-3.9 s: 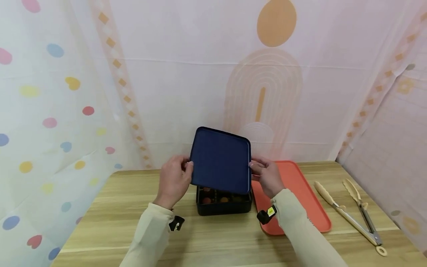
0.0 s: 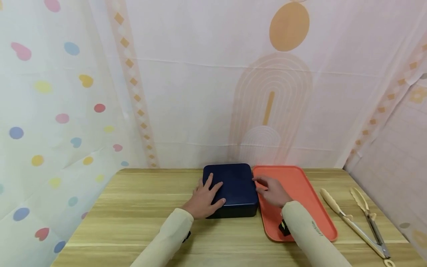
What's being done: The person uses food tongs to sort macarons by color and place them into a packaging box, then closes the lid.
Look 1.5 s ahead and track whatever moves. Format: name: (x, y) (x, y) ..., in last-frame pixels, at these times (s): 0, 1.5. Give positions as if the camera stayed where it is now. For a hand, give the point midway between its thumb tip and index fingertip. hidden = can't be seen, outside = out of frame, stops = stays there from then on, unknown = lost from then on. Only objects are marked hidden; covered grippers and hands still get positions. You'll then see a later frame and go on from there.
right hand: (241, 182) (224, 184)

